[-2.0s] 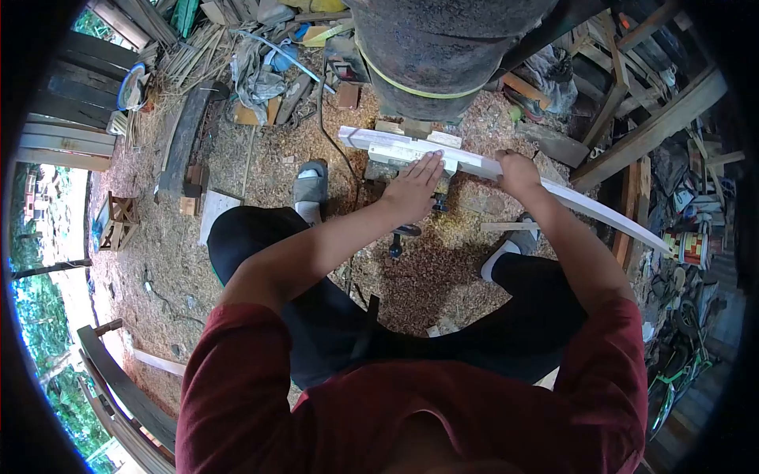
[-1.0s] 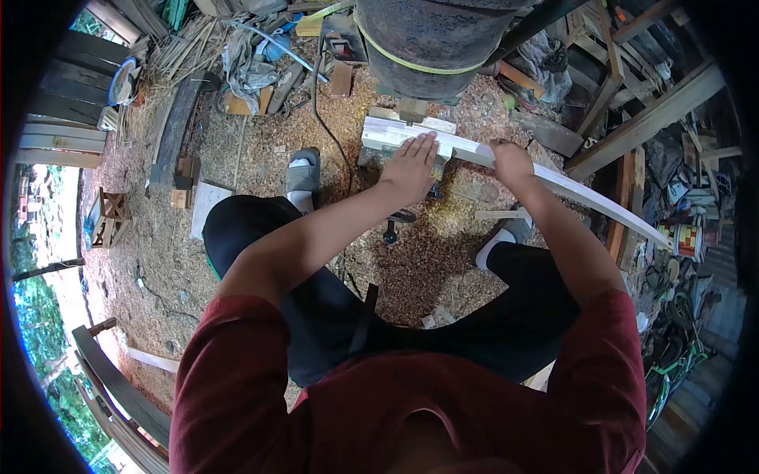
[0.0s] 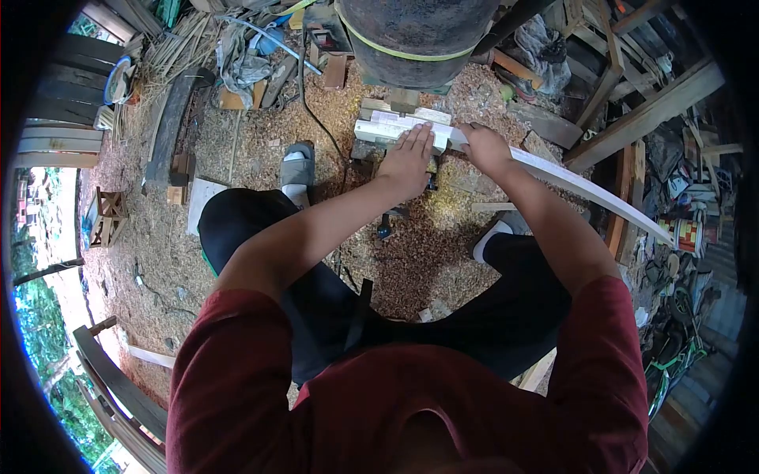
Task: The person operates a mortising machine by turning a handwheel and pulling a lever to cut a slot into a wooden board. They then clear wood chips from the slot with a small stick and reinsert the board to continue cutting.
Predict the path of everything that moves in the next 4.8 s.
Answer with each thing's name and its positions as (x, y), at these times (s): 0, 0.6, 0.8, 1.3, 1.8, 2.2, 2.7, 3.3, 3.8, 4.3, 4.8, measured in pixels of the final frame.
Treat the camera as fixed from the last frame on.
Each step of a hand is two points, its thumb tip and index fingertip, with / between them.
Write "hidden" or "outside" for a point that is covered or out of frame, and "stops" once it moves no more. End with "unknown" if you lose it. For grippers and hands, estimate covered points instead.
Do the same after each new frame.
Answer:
right hand: (465, 148)/(465, 132) (468, 145)/(462, 134) (466, 148)/(462, 133) (466, 147)/(459, 129) (452, 142)/(454, 129) (452, 144)/(455, 131) (453, 146)/(456, 122) (455, 145)/(453, 138) stops

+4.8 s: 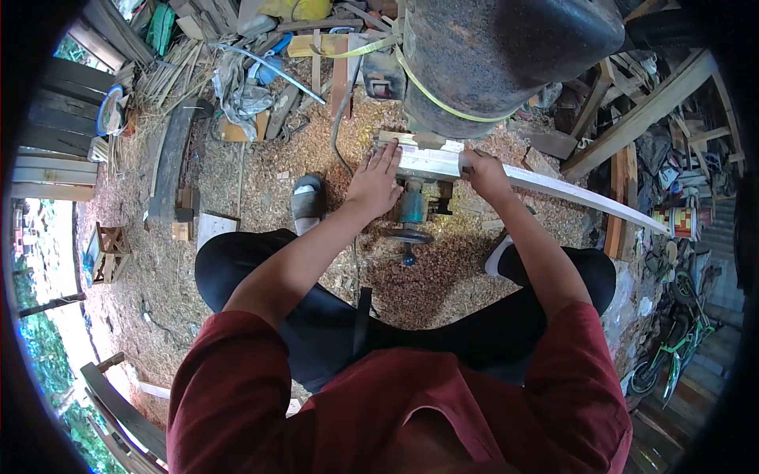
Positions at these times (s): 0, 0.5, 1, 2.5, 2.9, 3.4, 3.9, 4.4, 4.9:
long pale wooden board: (522, 178) (526, 180) (528, 184) (528, 184) (528, 184) (528, 184) (537, 187) (530, 180) (528, 180)
left hand: (398, 187)/(397, 148) (387, 188)/(396, 147) (384, 242)/(381, 232) (394, 240)/(387, 236) (392, 241)/(385, 239) (392, 240)/(390, 235) (439, 231)/(448, 206) (444, 202)/(445, 169) (436, 209)/(444, 175)
right hand: (468, 169)/(465, 164) (467, 173)/(466, 153) (423, 248)/(427, 237) (427, 245)/(429, 236) (427, 247)/(427, 235) (423, 246)/(426, 234) (481, 192)/(479, 178) (476, 173)/(471, 156) (475, 174)/(471, 161)

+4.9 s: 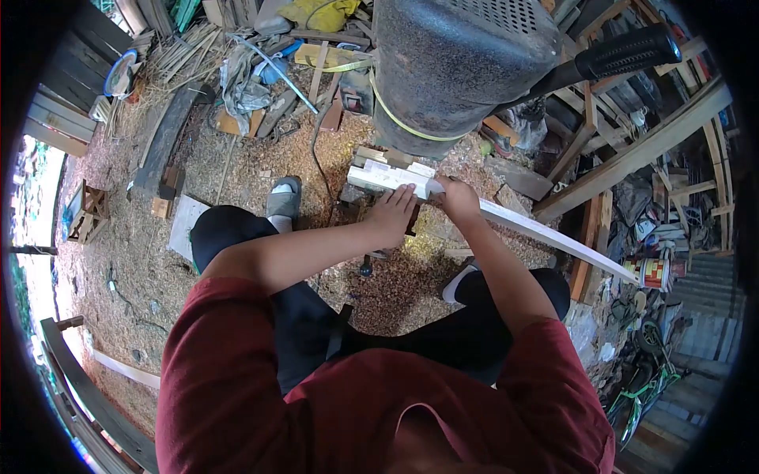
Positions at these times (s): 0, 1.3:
left hand: (398, 227)/(411, 196) (358, 241)/(367, 238)
right hand: (442, 199)/(440, 187) (425, 236)/(430, 229)

